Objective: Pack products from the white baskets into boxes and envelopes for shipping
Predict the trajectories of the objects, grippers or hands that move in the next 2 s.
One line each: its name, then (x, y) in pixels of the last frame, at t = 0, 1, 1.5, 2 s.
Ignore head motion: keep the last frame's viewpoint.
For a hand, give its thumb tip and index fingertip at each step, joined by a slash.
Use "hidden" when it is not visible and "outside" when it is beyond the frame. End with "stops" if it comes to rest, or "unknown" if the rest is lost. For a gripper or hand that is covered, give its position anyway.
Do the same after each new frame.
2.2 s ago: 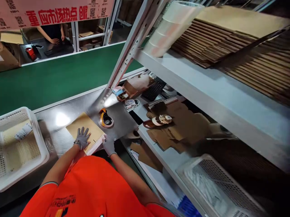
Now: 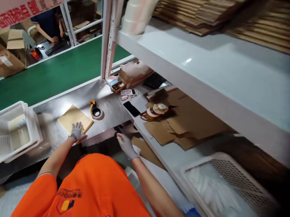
yellow padded envelope: (75, 121) (82, 124) (78, 121) (68, 122)
white shipping label: (21, 123) (21, 123) (26, 120) (31, 118)
right hand: (119, 137)/(117, 135) (90, 128)/(94, 123) (80, 129)/(88, 124) (71, 123)/(73, 125)

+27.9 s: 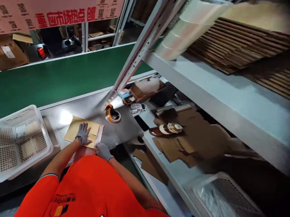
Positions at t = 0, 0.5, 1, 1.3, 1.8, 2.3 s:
white adhesive backing strip: (99, 137) (99, 137) (100, 138) (99, 137) (117, 150) hidden
left hand: (93, 139)/(94, 129) (93, 146)/(93, 130) (88, 145)/(90, 138) (90, 140)/(91, 130) (89, 142)/(92, 126) (86, 143)/(89, 127)

